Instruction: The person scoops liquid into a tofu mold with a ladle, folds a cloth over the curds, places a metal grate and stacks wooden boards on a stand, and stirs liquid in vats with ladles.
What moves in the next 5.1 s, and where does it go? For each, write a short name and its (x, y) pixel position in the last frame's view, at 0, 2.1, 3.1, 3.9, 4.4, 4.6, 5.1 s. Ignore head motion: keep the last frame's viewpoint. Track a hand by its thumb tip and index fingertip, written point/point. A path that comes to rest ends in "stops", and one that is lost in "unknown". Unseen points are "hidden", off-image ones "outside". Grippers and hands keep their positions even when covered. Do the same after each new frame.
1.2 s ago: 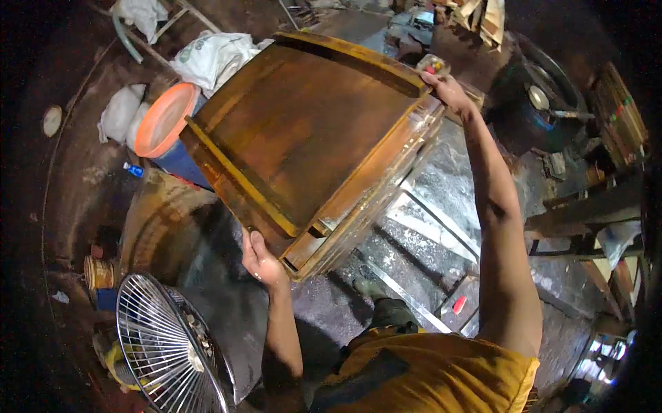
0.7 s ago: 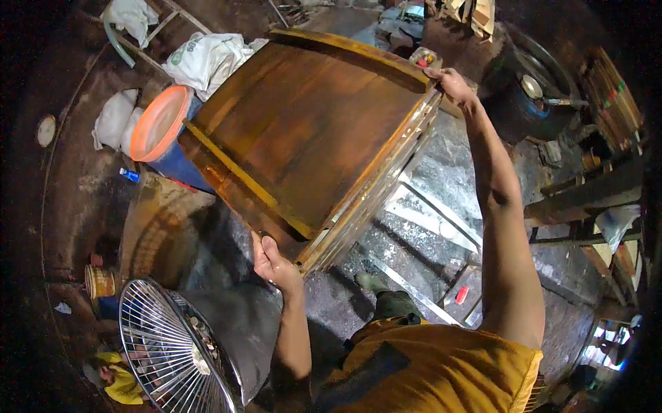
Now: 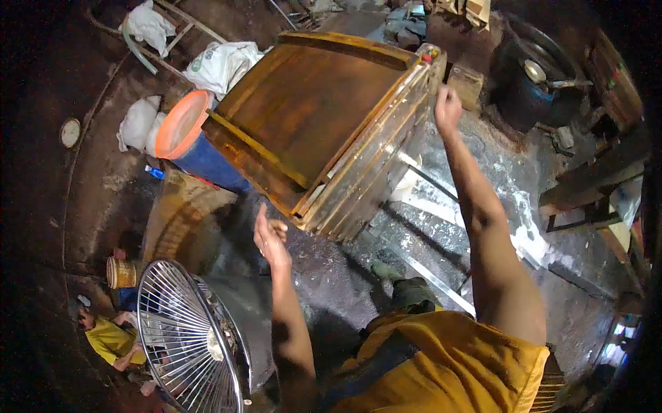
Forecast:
wet streaked wooden board with battens: hidden (553, 365) (557, 358) (525, 365) (427, 243) (359, 146) (310, 103)
left hand: (264, 216)/(269, 206) (533, 361)/(532, 354) (506, 371)/(501, 364) (425, 383)/(425, 370) (321, 325)/(326, 316) (279, 232)/(291, 237) (238, 158)/(239, 162)
right hand: (443, 87)/(442, 88) (536, 389)/(533, 391) (564, 368)/(563, 366) unknown

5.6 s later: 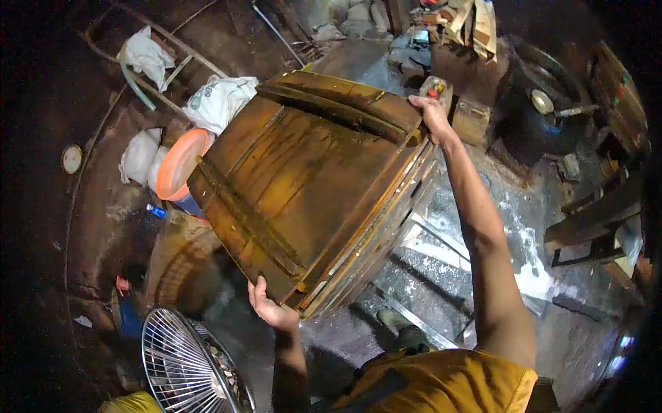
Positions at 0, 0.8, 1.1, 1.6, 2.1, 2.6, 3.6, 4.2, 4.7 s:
wet streaked wooden board with battens: (305, 181) (289, 166) stops
dark wooden board with holes: hidden (535, 397) (535, 397) (535, 397) (535, 397) (535, 398) (557, 385) (499, 348) (385, 195)
left hand: (260, 284)/(255, 273) (309, 348)/(304, 340) (355, 402)/(354, 404) (385, 396)/(385, 400) (455, 409)/(449, 410) (528, 405)/(522, 399) (508, 401)/(510, 402) outside (262, 357)/(276, 366)
right hand: (412, 97)/(406, 104) (467, 279)/(468, 276) (470, 395)/(475, 394) outside/(510, 411) outside outside unknown

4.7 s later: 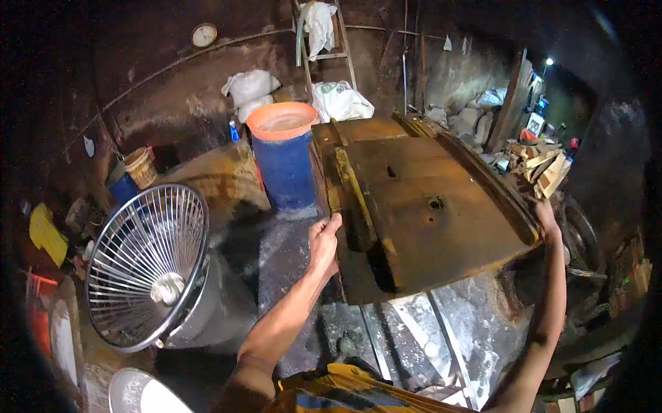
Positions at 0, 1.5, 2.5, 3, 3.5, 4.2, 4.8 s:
dark wooden board with holes: (432, 209) (397, 176) (400, 152) stops
left hand: (336, 213)/(335, 228) (338, 177)/(340, 179) (279, 408)/(275, 408) (305, 409)/outside outside outside outside
right hand: (533, 202)/(527, 199) (493, 179)/(491, 173) outside outside unknown

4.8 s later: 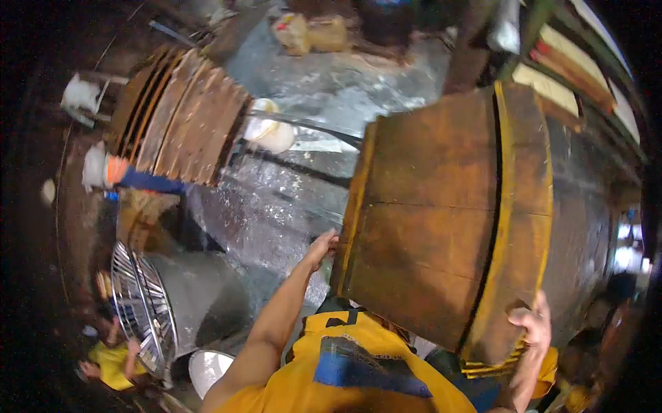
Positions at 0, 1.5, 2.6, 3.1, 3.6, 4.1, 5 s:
wooden board with yellow battens: (445, 222) (155, 97) (145, 104) (135, 99) stops
wooden board with yellow battens: hidden hidden (497, 293) (497, 293) (497, 293) (497, 293) (501, 267)
left hand: (334, 234)/(338, 234) (115, 151)/(120, 154) (122, 165)/(123, 162) (246, 282)/(245, 281) (262, 278)/(263, 280) (349, 261)/(346, 259) (392, 268)/(384, 261)
right hand: (514, 318)/(519, 285) (163, 45)/(168, 44) (180, 66)/(184, 65) (362, 276)/(370, 277) (323, 231)/(325, 222) (471, 316)/(473, 317) (511, 276)/(511, 277)

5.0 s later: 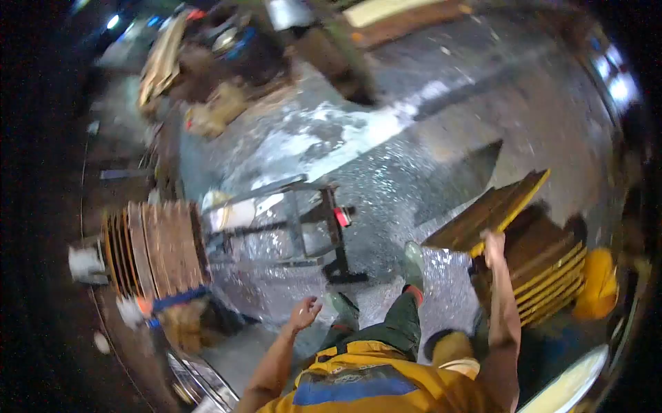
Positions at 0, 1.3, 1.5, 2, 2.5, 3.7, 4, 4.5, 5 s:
wooden board with yellow battens: (488, 215) (121, 258) (117, 247) (126, 252) (129, 252) (111, 242) stops
wooden board with yellow battens: (538, 246) (538, 246) (538, 246) (538, 246) (538, 246) (538, 246) (538, 246) (522, 248) (522, 242)
left hand: (321, 305)/(315, 299) (122, 329)/(123, 325) (113, 312)/(115, 309) (113, 301)/(116, 298) (116, 304)/(118, 302) (271, 349)/(272, 352) (266, 330)/(267, 331) (343, 300)/(342, 293) (331, 300)/(325, 293)
right hand: (484, 236)/(484, 237) (85, 216)/(88, 212) (94, 192)/(97, 190) (96, 218)/(102, 214) (100, 210)/(104, 210) (319, 286)/(330, 282) (307, 297)/(311, 287) (497, 296)/(505, 298) (507, 254)/(510, 253)

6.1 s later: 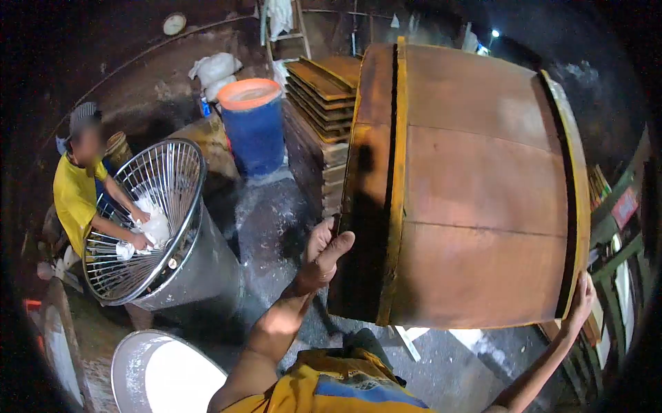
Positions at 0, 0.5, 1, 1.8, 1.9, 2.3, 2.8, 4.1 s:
wooden board with yellow battens: (465, 186) (388, 83) (357, 74) (361, 79) (361, 79) (356, 81) (356, 81) hidden
left hand: (352, 235)/(359, 223) (329, 84)/(327, 92) (314, 74)/(310, 79) (317, 71)/(319, 74) (317, 72)/(320, 74) (297, 110)/(296, 111) (294, 344)/(301, 350) (411, 407)/(411, 402)
right hand: (585, 277)/(578, 276) (491, 87)/(488, 91) (429, 76)/(429, 78) (435, 79)/(432, 82) (434, 79)/(431, 82) (439, 143)/(442, 148) (360, 262)/(361, 264) (294, 405)/(297, 402)

